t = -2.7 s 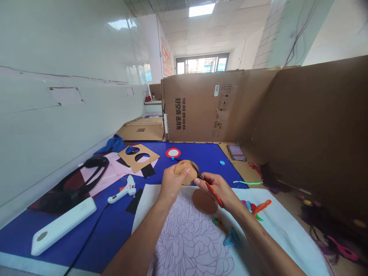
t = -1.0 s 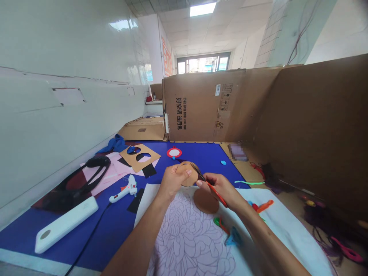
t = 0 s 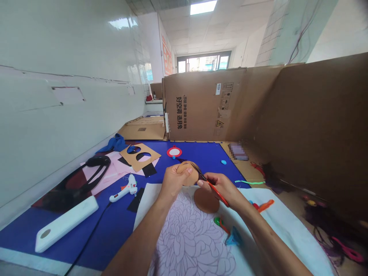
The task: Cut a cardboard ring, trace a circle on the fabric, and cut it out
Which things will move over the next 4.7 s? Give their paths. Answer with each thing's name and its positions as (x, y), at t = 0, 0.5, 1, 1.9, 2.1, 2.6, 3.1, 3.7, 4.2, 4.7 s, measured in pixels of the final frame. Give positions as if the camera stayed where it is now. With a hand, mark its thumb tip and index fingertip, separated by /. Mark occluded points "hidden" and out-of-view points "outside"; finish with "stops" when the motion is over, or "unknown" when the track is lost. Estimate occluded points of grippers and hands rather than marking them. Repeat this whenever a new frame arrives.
left hand: (194, 169)/(192, 168) (195, 168)/(192, 166) (189, 163)/(189, 165) stops

